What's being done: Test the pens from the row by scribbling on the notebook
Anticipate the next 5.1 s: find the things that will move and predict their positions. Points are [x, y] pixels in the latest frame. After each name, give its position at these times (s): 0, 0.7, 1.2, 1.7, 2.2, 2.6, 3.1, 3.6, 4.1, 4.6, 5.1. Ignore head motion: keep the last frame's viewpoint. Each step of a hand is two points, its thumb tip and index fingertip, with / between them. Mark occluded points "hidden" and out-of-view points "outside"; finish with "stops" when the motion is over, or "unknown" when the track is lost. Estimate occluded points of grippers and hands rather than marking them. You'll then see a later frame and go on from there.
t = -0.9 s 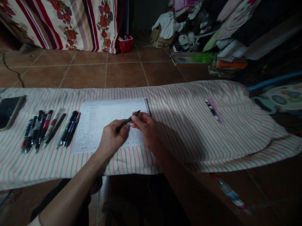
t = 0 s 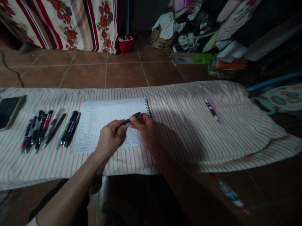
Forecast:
left hand: [126, 125]/[128, 122] [126, 126]/[127, 118] [128, 126]/[129, 122] [127, 126]/[125, 121] [127, 126]/[126, 122] [129, 125]/[126, 123] [128, 127]/[131, 128] [128, 128]/[131, 127] [130, 127]/[133, 125] [129, 126]/[130, 125] [132, 127]/[132, 128]
right hand: [129, 116]/[133, 119] [129, 116]/[133, 122] [128, 117]/[132, 121] [129, 118]/[127, 119] [128, 117]/[132, 124] [129, 116]/[129, 120] [131, 117]/[128, 116] [130, 117]/[129, 119] [132, 113]/[134, 123] [132, 116]/[129, 113] [131, 115]/[130, 115]

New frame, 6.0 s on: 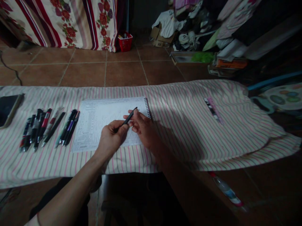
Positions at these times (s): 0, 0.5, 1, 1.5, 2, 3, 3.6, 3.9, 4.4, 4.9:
right hand: [134, 110]/[128, 115] [130, 115]/[129, 114] stops

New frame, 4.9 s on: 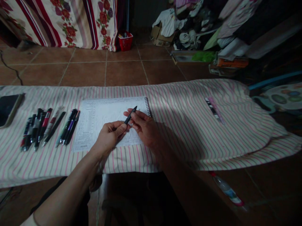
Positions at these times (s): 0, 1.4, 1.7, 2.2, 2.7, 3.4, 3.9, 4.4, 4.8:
left hand: [131, 125]/[131, 128] [130, 127]/[131, 130] [130, 127]/[130, 131] [127, 128]/[129, 126] [129, 127]/[129, 129] [125, 127]/[127, 127] [130, 126]/[129, 130] [128, 126]/[129, 130] [127, 126]/[128, 128]
right hand: [131, 114]/[128, 112] [136, 110]/[132, 107] [135, 111]/[133, 110] [135, 112]/[137, 113] [136, 110]/[133, 108] [134, 111]/[134, 112] [134, 111]/[133, 109] stops

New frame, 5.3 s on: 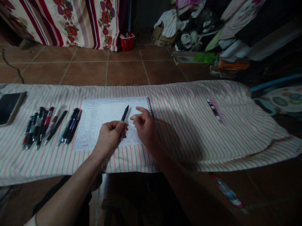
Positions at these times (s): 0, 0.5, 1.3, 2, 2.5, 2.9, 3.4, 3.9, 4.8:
black retractable pen: [122, 121] [132, 117] [97, 91] [95, 90] [100, 92] [99, 89] [101, 88] [130, 82] [177, 108]
left hand: [128, 122]/[128, 129] [121, 120]/[126, 129] [107, 119]/[108, 112] [105, 120]/[108, 113] [105, 119]/[107, 113] [105, 119]/[107, 113] [105, 118]/[108, 114] [107, 118]/[108, 114] [108, 119]/[108, 114]
right hand: [134, 115]/[132, 108] [135, 113]/[130, 108] [105, 96]/[107, 99] [104, 99]/[105, 102] [105, 101]/[106, 103] [106, 97]/[108, 101] [105, 96]/[108, 97] [134, 95]/[136, 101] [176, 117]/[180, 119]

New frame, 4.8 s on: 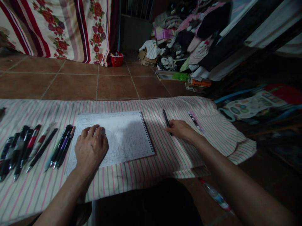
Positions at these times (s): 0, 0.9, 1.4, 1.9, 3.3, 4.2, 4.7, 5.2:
black retractable pen: [168, 122] [163, 124] [164, 124] [161, 125] stops
black pen with silver trim: [60, 145] [60, 145] [60, 145] [60, 145] [60, 145] [60, 145] [60, 145] [58, 139]
left hand: [104, 135]/[104, 130] [105, 136]/[104, 129] [105, 135]/[103, 129] [103, 135]/[103, 130] [76, 150]/[78, 144] [49, 146]/[58, 140] [52, 146]/[57, 145] [57, 145]/[56, 146]
right hand: [166, 128]/[170, 130] [163, 130]/[167, 131] [163, 129]/[167, 130] [147, 124]/[147, 123] [104, 144]/[101, 146] stops

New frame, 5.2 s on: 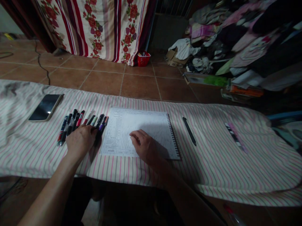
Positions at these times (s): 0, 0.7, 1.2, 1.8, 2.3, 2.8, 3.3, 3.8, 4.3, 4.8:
black pen with silver trim: [98, 125] [117, 120] [132, 124] [142, 127] [142, 128] [147, 126] [140, 134] stops
left hand: [95, 130]/[93, 130] [120, 120]/[115, 117] [138, 126]/[132, 123] [147, 128]/[144, 126] [146, 129]/[143, 126] [152, 140]/[151, 136] [144, 137]/[145, 131] [145, 140]/[146, 133] [145, 138]/[143, 135] [142, 136]/[139, 135]
right hand: [133, 137]/[129, 138] [136, 134]/[133, 133] [148, 127]/[145, 129] [155, 126]/[153, 130] [156, 126]/[155, 130] [158, 125]/[158, 129] [154, 127]/[150, 137] [153, 127]/[155, 141] [152, 130]/[152, 139] [149, 133]/[148, 138]

